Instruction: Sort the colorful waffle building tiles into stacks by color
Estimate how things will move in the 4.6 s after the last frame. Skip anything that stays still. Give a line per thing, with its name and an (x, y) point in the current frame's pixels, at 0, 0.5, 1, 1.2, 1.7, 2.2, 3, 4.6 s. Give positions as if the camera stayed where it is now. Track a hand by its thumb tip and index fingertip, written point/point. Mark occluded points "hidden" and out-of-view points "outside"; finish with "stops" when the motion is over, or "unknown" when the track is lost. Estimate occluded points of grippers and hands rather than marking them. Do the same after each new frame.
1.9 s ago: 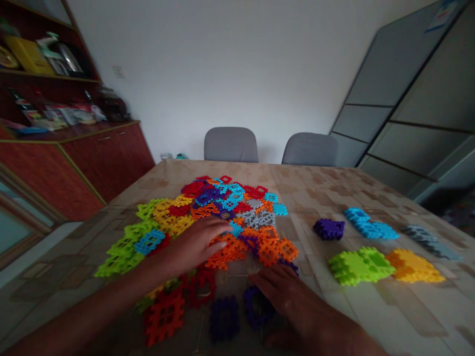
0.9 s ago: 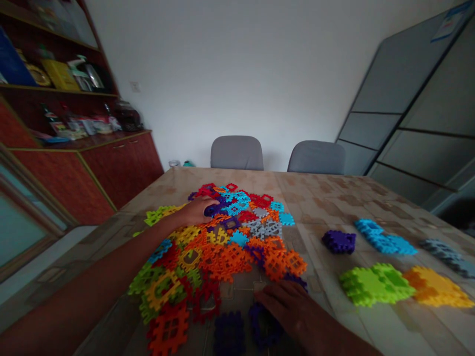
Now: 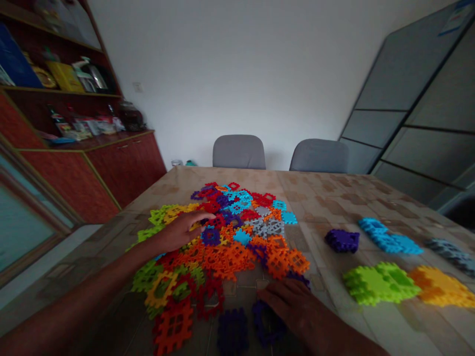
purple waffle tile: (211, 236) (210, 238) (224, 305) (222, 333) (230, 328) (232, 328) stops
left hand: (207, 229)/(216, 221) (208, 244)/(221, 224) (228, 329)/(231, 277) outside/(239, 295) outside/(240, 306) outside/(242, 309) (221, 201)/(221, 195) (232, 202)/(230, 194)
right hand: (271, 332)/(252, 293) (279, 344)/(253, 294) outside/(255, 294) outside/(257, 294) outside/(260, 291) outside/(259, 294) (283, 324)/(263, 290) (284, 323)/(264, 291)

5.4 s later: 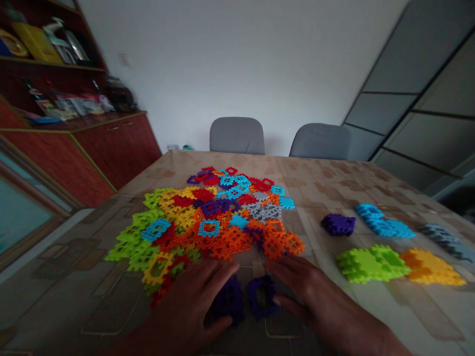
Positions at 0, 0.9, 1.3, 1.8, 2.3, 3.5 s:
purple waffle tile stack: (229, 306) (229, 306) (229, 305) (230, 294) (289, 214) (318, 203)
purple frame tile stack: (263, 297) (263, 299) (265, 300) (265, 300) (337, 212) hidden
left hand: (217, 312)/(236, 268) (212, 321)/(242, 272) (213, 323)/(239, 268) (215, 310)/(237, 262) (286, 224)/(292, 195) (319, 207)/(318, 200)
right hand: (278, 300)/(260, 272) (270, 333)/(247, 266) (275, 336)/(248, 267) (276, 339)/(250, 262) (336, 227)/(321, 192) unknown

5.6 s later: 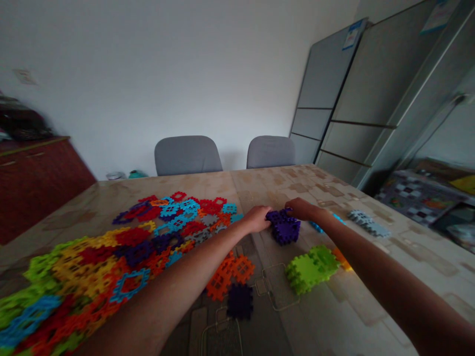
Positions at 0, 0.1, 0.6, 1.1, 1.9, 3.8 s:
left hand: (276, 223)/(275, 216) (276, 222)/(275, 215) (269, 213)/(267, 207) (154, 244)/(168, 234) outside outside
right hand: (285, 216)/(284, 211) (285, 215)/(284, 210) (272, 212)/(271, 207) (259, 212)/(254, 208) outside outside/(173, 331)

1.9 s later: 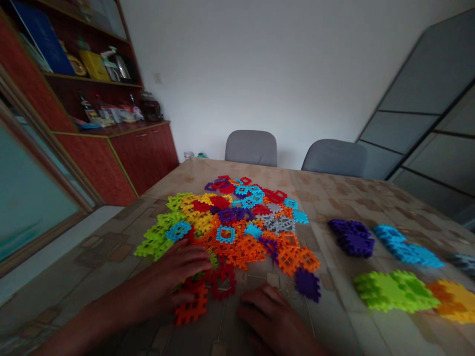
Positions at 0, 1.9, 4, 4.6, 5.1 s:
red frame tile: (223, 282) (223, 282) (237, 343) (241, 340) (247, 337)
red frame tile: hidden (262, 309) (268, 308) (270, 309) (281, 301)
orange window tile: (191, 303) (194, 302) (223, 277) stops
left hand: (189, 291)/(212, 267) (192, 323)/(215, 292) (226, 347)/(252, 343) outside/(239, 339) outside/(241, 336)
right hand: (244, 336)/(234, 321) (271, 334)/(254, 277) (289, 325)/(257, 279) (291, 337)/(260, 282) (300, 315)/(265, 275)

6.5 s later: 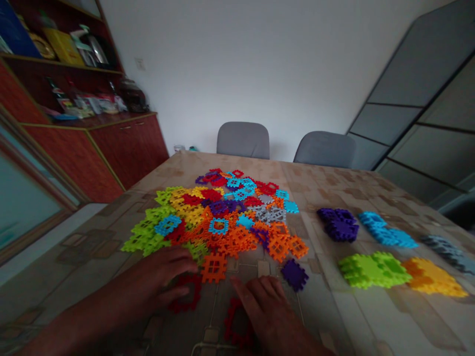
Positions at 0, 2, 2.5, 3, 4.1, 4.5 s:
red frame tile: (240, 322) (269, 296) (267, 306) (262, 308) (263, 302) (263, 302)
red frame tile: (186, 293) (264, 294) (262, 304) hidden hidden hidden
left hand: (181, 288)/(197, 274) (264, 309)/(274, 278) (254, 324)/(269, 296) (253, 317)/(265, 281) (197, 241)/(208, 234) (179, 235)/(185, 217)

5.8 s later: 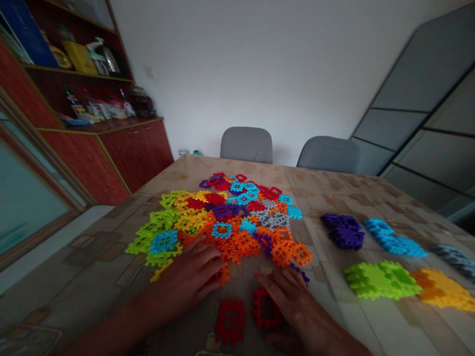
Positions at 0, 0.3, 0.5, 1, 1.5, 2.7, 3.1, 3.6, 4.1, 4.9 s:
solid red waffle tile: (215, 199) (215, 199) (215, 199) (213, 206) (210, 214) (211, 226) (204, 245) (207, 240) (216, 278) (228, 315)
left hand: (220, 277)/(228, 271) (213, 235)/(222, 229) (219, 210)/(224, 202) unknown
right hand: (274, 337)/(252, 278) (270, 328)/(253, 277) (267, 320)/(253, 278) (264, 321)/(253, 290) (263, 324)/(250, 290) (262, 326)/(253, 301) (264, 322)/(252, 286) (275, 300)/(261, 278) (272, 302)/(260, 287) (274, 301)/(259, 281)

